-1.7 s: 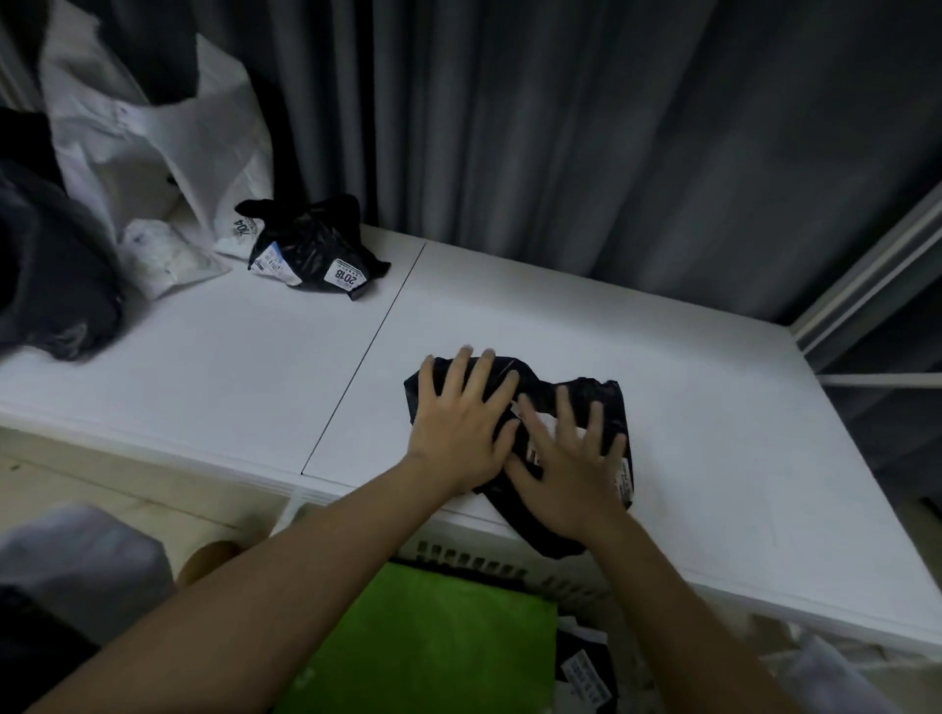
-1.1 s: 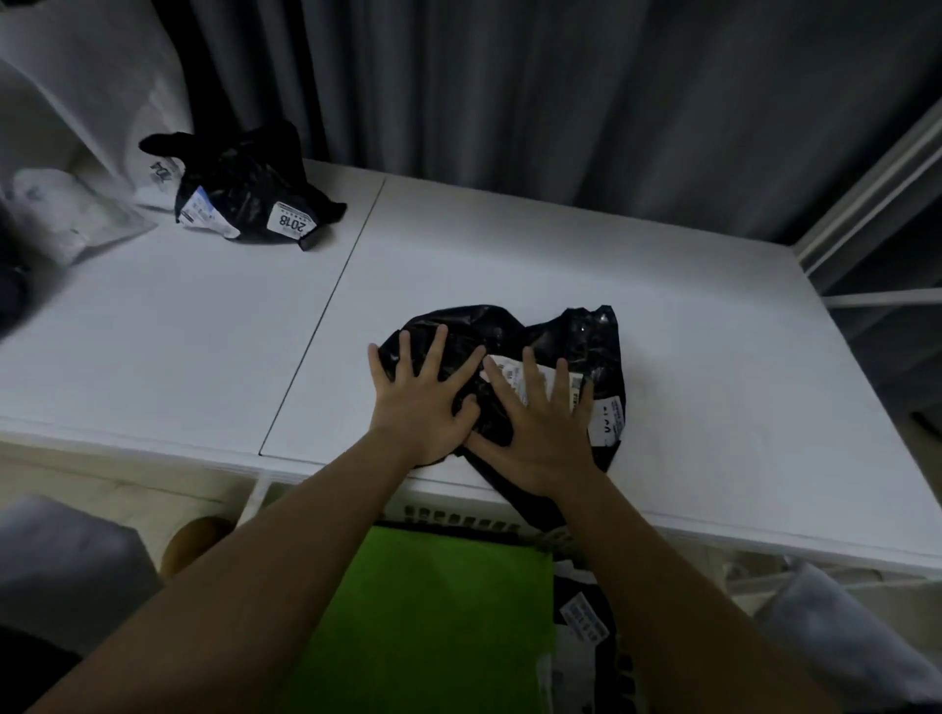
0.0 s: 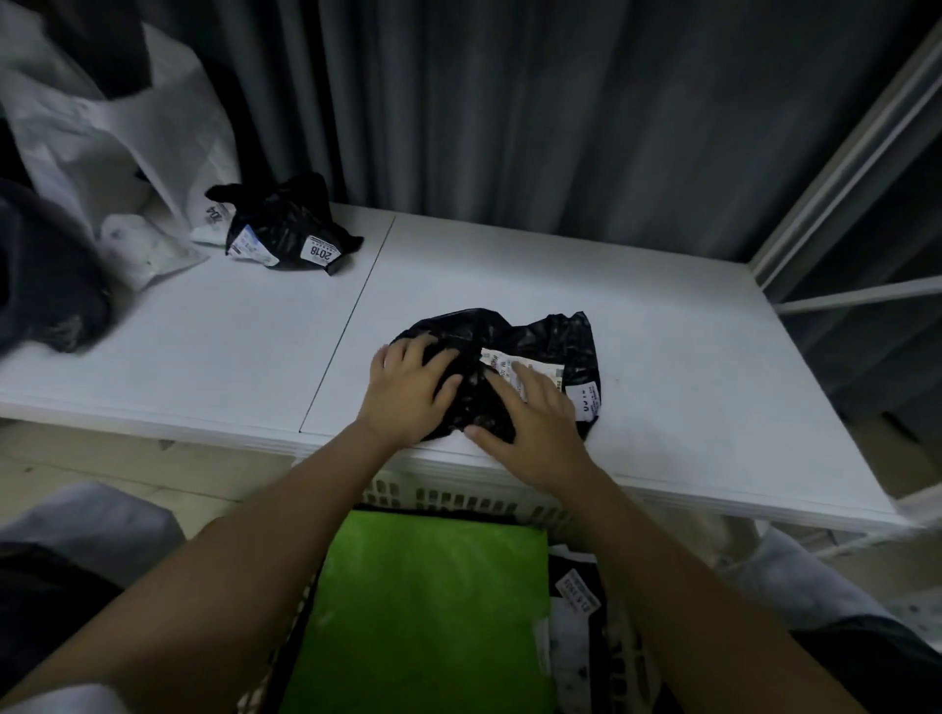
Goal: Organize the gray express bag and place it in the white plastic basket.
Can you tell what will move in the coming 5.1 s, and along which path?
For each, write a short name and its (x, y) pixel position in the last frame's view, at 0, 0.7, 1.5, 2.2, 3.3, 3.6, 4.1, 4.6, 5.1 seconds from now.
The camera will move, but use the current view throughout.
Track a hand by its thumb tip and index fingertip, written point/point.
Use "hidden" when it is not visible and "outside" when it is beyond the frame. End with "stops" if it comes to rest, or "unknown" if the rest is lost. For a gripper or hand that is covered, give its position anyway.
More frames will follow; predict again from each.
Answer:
black mailer bag with white shipping label: (500, 375) (495, 390) (533, 381) (510, 378) (499, 422) (475, 418) (467, 399) (476, 397) (494, 418)
left hand: (462, 377)/(452, 352) (345, 420)/(354, 400) (434, 403)/(429, 392) (480, 396)/(485, 356) (369, 358)/(409, 336) (356, 327)/(377, 313) (437, 330)/(428, 305) (384, 374)/(341, 368) (416, 331)/(434, 328)
right hand: (466, 424)/(488, 366) (637, 479)/(624, 448) (532, 443)/(531, 444) (491, 414)/(492, 372) (501, 375)/(492, 339) (486, 366)/(494, 321) (469, 342)/(475, 305) (524, 393)/(539, 362) (528, 294)/(554, 263)

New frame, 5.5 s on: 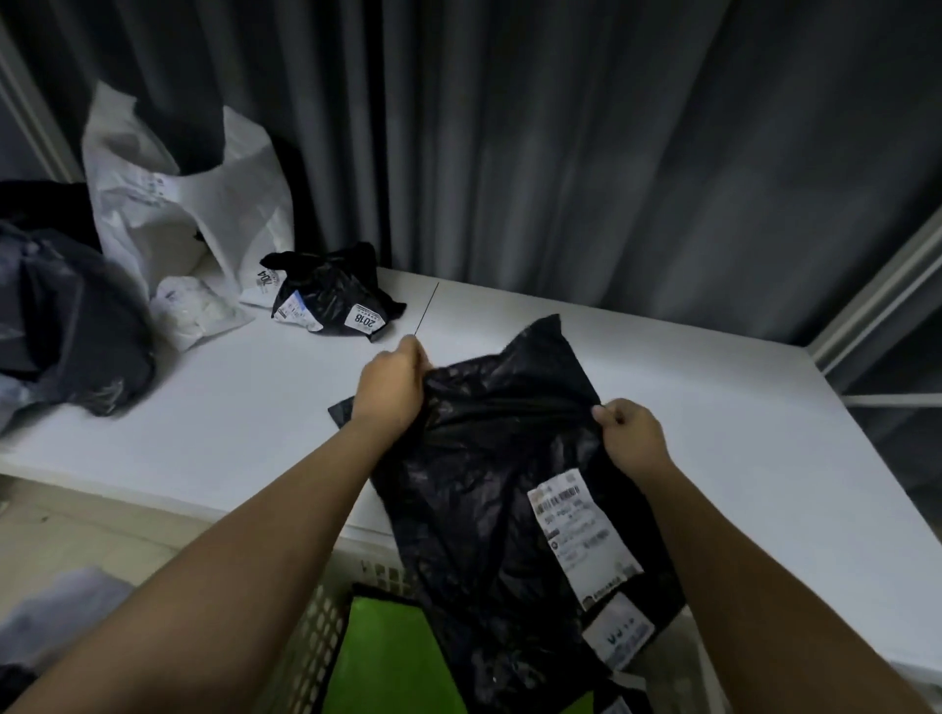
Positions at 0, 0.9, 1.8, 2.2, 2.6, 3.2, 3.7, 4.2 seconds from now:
black mailer bag with white shipping label: (508, 515) (503, 513) (524, 547) (503, 667) outside outside outside (476, 710)
left hand: (421, 359)/(417, 359) (470, 424)/(412, 380) (412, 483)/(372, 465) (351, 624)/(322, 607) outside/(313, 693) outside/(420, 666) outside/(400, 676) (368, 573)/(360, 560)
right hand: (597, 407)/(604, 432) (513, 393)/(517, 358) (642, 581)/(718, 578) outside/(650, 684) outside outside/(505, 706) outside/(507, 702) (417, 560)/(414, 557)

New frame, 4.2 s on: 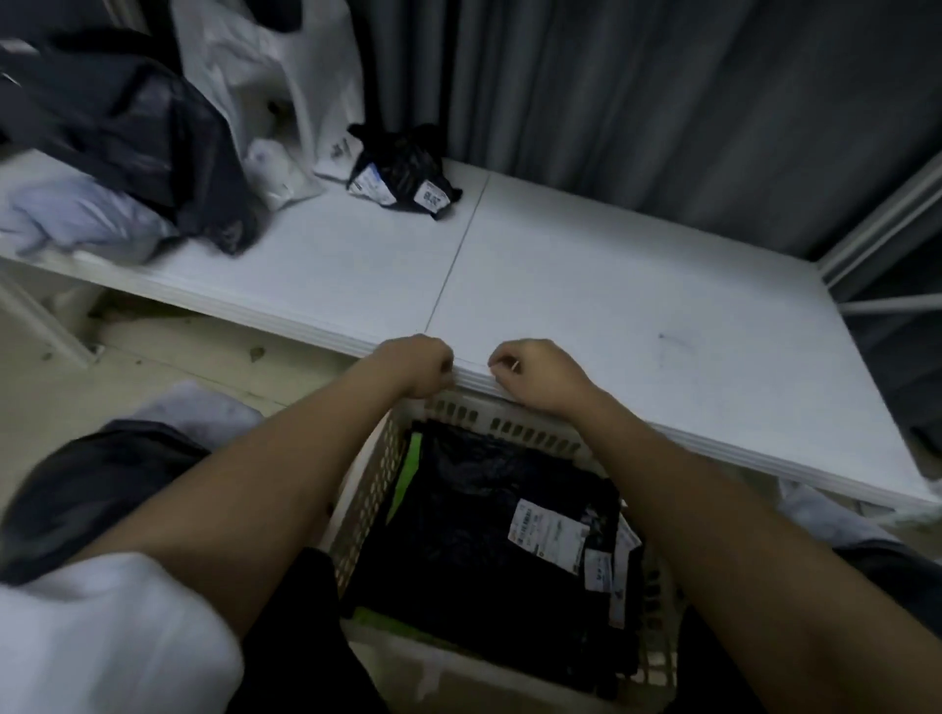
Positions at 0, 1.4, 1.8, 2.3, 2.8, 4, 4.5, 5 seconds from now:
black mailer bag with 2018 sticker: (400, 172) (469, 152) (567, 170) (622, 218) (566, 314) (567, 302) (571, 310) (570, 335)
left hand: (454, 374)/(443, 370) (468, 179)/(457, 123) (562, 217)/(530, 125) (592, 141)/(570, 140) (554, 208)/(534, 218) (490, 296)/(470, 279) (571, 254)/(552, 227) (569, 293)/(563, 259)
right hand: (495, 364)/(488, 367) (506, 166)/(504, 167) (623, 197)/(626, 200) (700, 247)/(703, 252) (667, 289)/(666, 288) (669, 351)/(680, 340) (595, 262)/(594, 237) (574, 298)/(576, 271)

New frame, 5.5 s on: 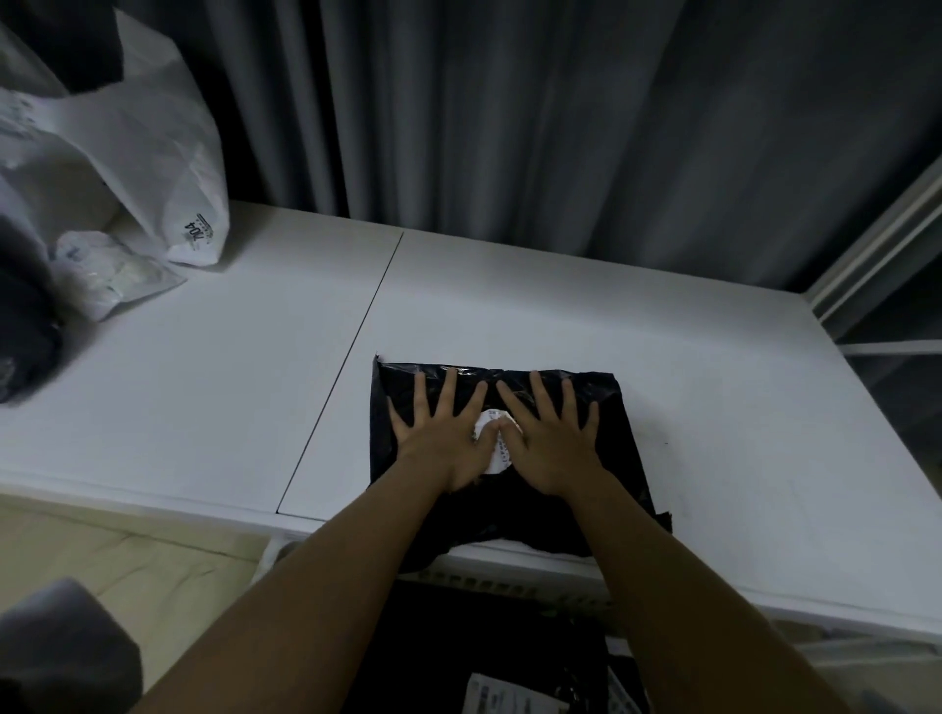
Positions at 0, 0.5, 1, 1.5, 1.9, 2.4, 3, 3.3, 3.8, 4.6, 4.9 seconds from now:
black mailer bag with 2018 sticker: (505, 459) (502, 422) (499, 421) (493, 442) (492, 451) (490, 458) (492, 461) (496, 447) (494, 446) (498, 511) (478, 631)
left hand: (501, 419)/(484, 377) (509, 524)/(475, 438) (354, 582)/(392, 485) (498, 500)/(477, 430) (484, 462)/(454, 410) (461, 452)/(420, 388) (470, 428)/(430, 365) (472, 427)/(450, 360) (488, 554)/(472, 469) (312, 585)/(304, 584) outside
right hand: (502, 419)/(501, 379) (515, 498)/(518, 441) (578, 653)/(592, 619) (496, 507)/(506, 437) (517, 464)/(513, 433) (488, 433)/(523, 383) (510, 425)/(567, 385) (477, 486)/(497, 427) (545, 549)/(555, 477) (651, 675)/(635, 690) outside

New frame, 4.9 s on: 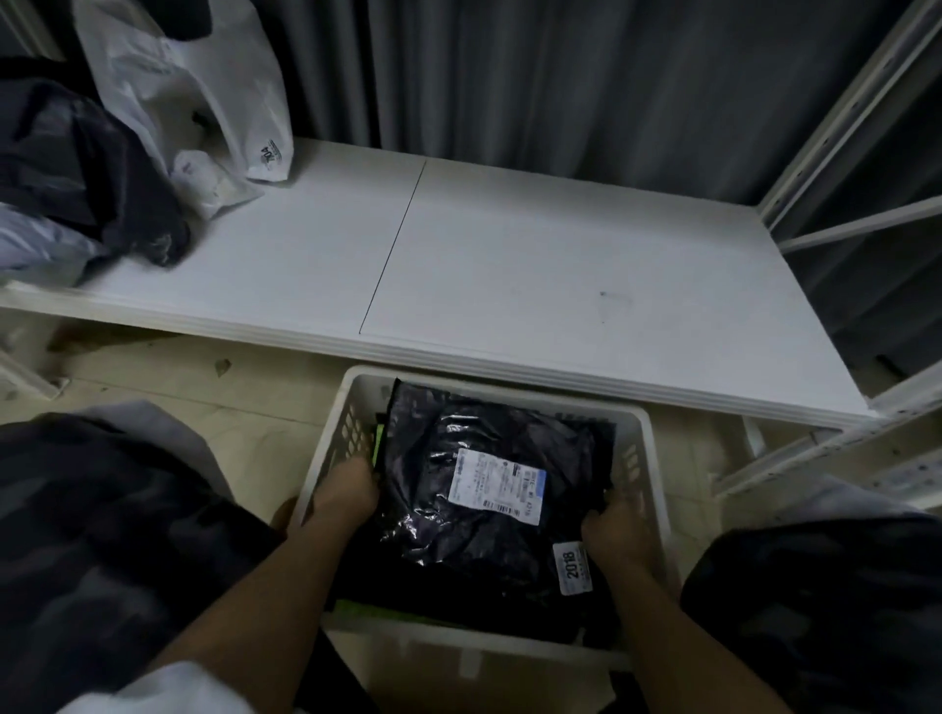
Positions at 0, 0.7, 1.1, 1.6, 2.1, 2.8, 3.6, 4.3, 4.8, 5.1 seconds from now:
black mailer bag with 2018 sticker: (489, 501) (470, 476) stops
dark gray express bag: (91, 177) (91, 177) (91, 177) (101, 178) (188, 148) (519, 267) (569, 158) (562, 265) (568, 272) (519, 275)
left hand: (371, 474)/(363, 474) (390, 407)/(385, 393) (244, 239)/(234, 218) (76, 169)/(21, 116) (118, 81)/(80, 47) (499, 156)/(506, 160) (436, 192)/(431, 158) (523, 210)/(541, 162) (539, 233)/(540, 199) (482, 215)/(492, 184)
right hand: (594, 518)/(593, 506) (452, 422)/(453, 416) (291, 261)/(291, 262) (100, 142)/(139, 90) (152, 63)/(144, 55) (586, 245)/(604, 180) (601, 114)/(615, 54) (505, 291)/(491, 289) (558, 251)/(563, 206) (542, 253)/(525, 173)

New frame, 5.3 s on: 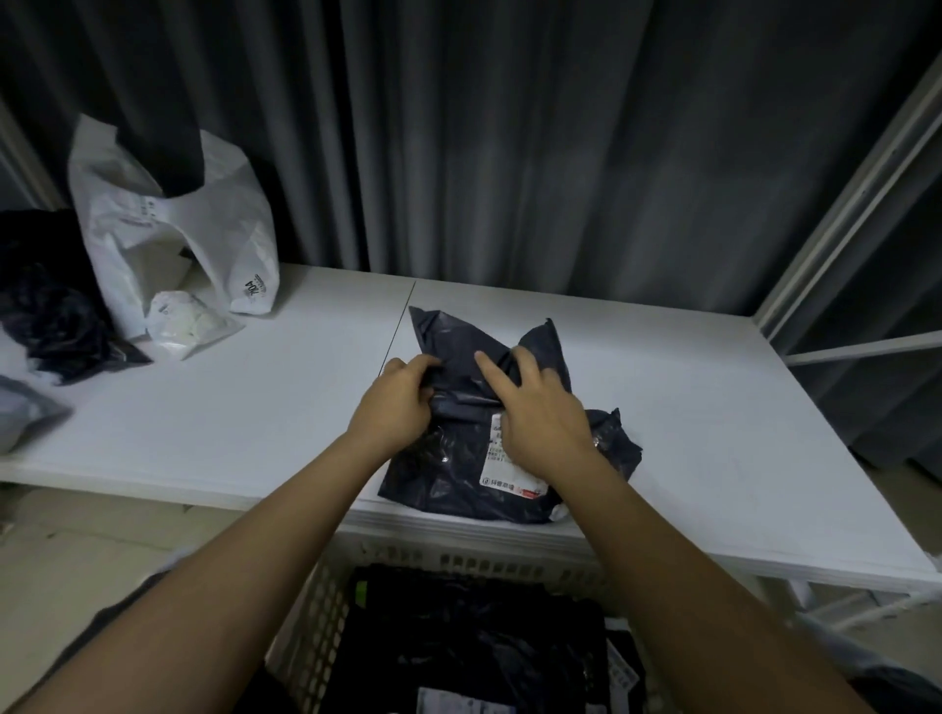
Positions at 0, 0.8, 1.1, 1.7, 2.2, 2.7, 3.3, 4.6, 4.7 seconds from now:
dark gray express bag: (497, 424) (505, 422) (506, 422) (503, 431) (501, 425) (496, 443) stops
left hand: (426, 384)/(440, 356) (499, 394)/(487, 351) (500, 402)/(487, 361) (498, 411)/(488, 377) (511, 412)/(491, 375) (447, 486)/(460, 444) (440, 469)/(431, 437) (472, 510)/(448, 439) (465, 509)/(448, 440)
right hand: (507, 406)/(482, 340) (495, 410)/(509, 365) (496, 412)/(511, 371) (495, 419)/(508, 383) (509, 424)/(534, 400) (584, 522)/(569, 471) (646, 561)/(619, 547) (485, 488)/(483, 447) (514, 469)/(509, 438)

